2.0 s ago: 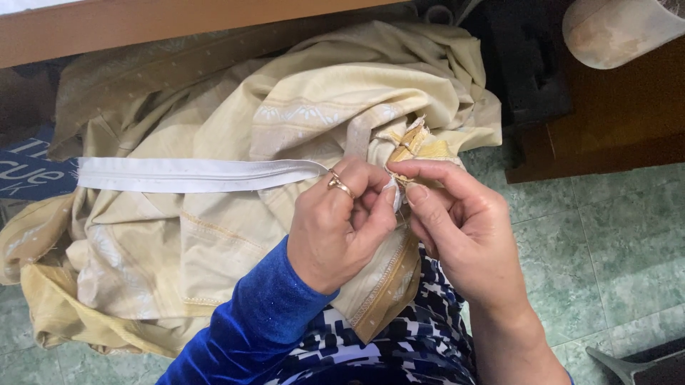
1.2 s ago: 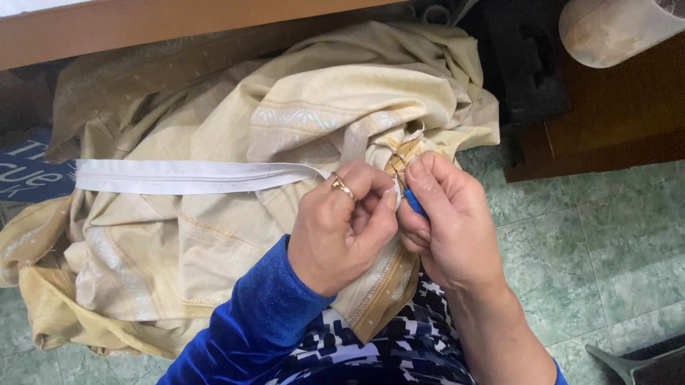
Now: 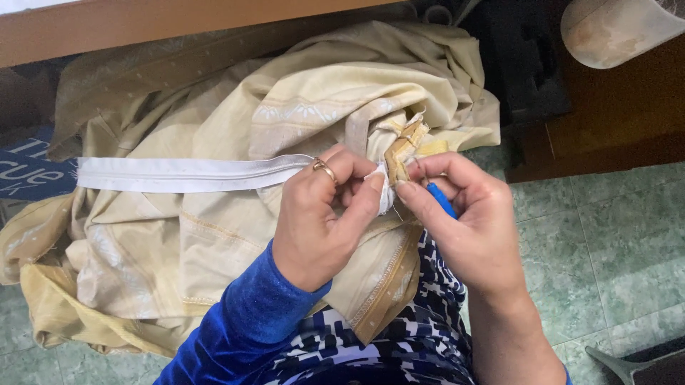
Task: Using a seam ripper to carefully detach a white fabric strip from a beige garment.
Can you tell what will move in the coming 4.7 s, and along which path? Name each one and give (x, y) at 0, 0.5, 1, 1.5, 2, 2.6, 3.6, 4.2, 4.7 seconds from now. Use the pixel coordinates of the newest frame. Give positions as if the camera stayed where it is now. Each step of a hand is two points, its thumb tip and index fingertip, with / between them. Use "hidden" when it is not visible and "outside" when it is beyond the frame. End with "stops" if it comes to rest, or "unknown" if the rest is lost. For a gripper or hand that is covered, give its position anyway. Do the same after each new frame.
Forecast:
blue-handled seam ripper: (439, 198) (466, 180) (409, 200) (433, 224) (425, 222) (428, 227) (403, 199) (433, 206) (433, 204)
left hand: (379, 178)/(372, 192) (374, 171)/(369, 191) (371, 171)/(365, 191) (372, 173)/(366, 192) (369, 176)/(367, 205) (373, 180)/(356, 208) (382, 186)/(398, 206) (380, 186)/(373, 205) (379, 182)/(353, 211)
right hand: (403, 188)/(409, 179) (429, 164)/(432, 171) (410, 204)/(391, 168) (395, 198)/(385, 166) (389, 199)/(380, 175) (392, 202)/(385, 182) (415, 188)/(398, 193) (401, 190)/(390, 178) (397, 185)/(390, 189)

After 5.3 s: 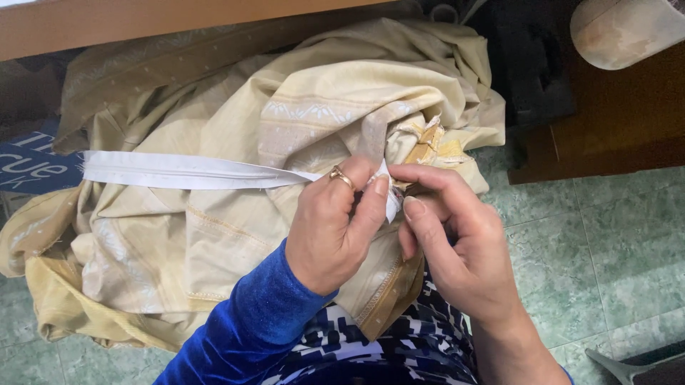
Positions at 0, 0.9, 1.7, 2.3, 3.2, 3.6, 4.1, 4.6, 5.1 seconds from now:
blue-handled seam ripper: (410, 192) (406, 194) (403, 195) (443, 211) (450, 235) (449, 233) (444, 232) (438, 226) (406, 179)
left hand: (382, 182)/(378, 197) (383, 183)/(375, 200) (380, 182)/(374, 199) (384, 183)/(381, 187) (384, 182)/(383, 191) (385, 184)/(383, 189) (383, 185)/(384, 187) (383, 185)/(390, 190) (396, 195)/(394, 207)
right hand: (409, 204)/(391, 170) (403, 204)/(388, 181) (403, 201)/(397, 206) (404, 194)/(409, 183) (409, 202)/(398, 174) (408, 201)/(395, 173) (405, 202)/(394, 186) (403, 200)/(395, 188) (407, 182)/(417, 206)

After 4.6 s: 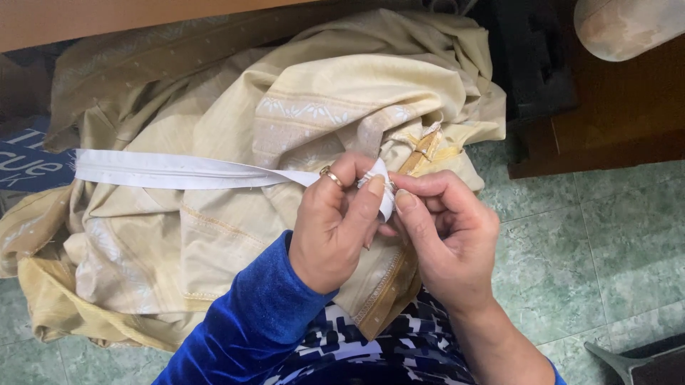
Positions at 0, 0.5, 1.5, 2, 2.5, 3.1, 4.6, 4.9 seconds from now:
blue-handled seam ripper: (437, 225) (404, 176) (440, 195) (445, 229) (435, 227) (434, 231) (397, 195) hidden
left hand: (380, 183)/(388, 188) (394, 193)/(392, 205) (385, 180)/(378, 189) (370, 171)/(368, 189) (368, 175)/(369, 189) (373, 178)/(375, 193) (376, 187)/(376, 195) (378, 185)/(386, 200)
right hand: (401, 197)/(393, 186) (405, 179)/(415, 204) (397, 183)/(402, 188) (405, 196)/(387, 168) (395, 198)/(385, 173) (396, 197)/(388, 175) (398, 199)/(387, 181) (402, 200)/(394, 187)

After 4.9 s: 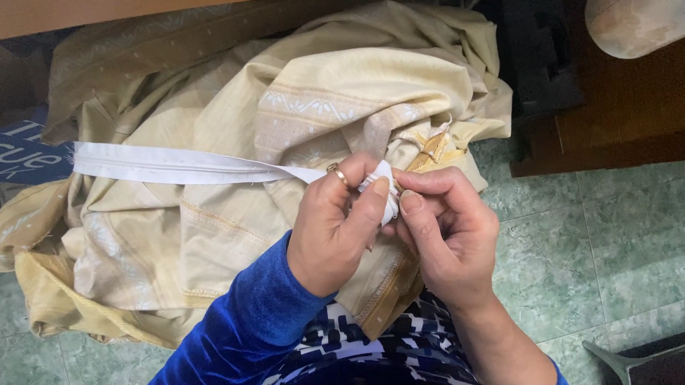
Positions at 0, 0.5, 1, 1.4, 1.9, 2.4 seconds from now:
left hand: (384, 183)/(391, 198) (383, 182)/(390, 202) (384, 181)/(392, 200) (398, 196)/(384, 217) (384, 186)/(377, 197) (351, 161)/(358, 170)
right hand: (408, 199)/(399, 185) (410, 196)/(401, 188) (407, 192)/(402, 190) (407, 182)/(414, 206) (401, 185)/(402, 173) (479, 139)/(470, 127)

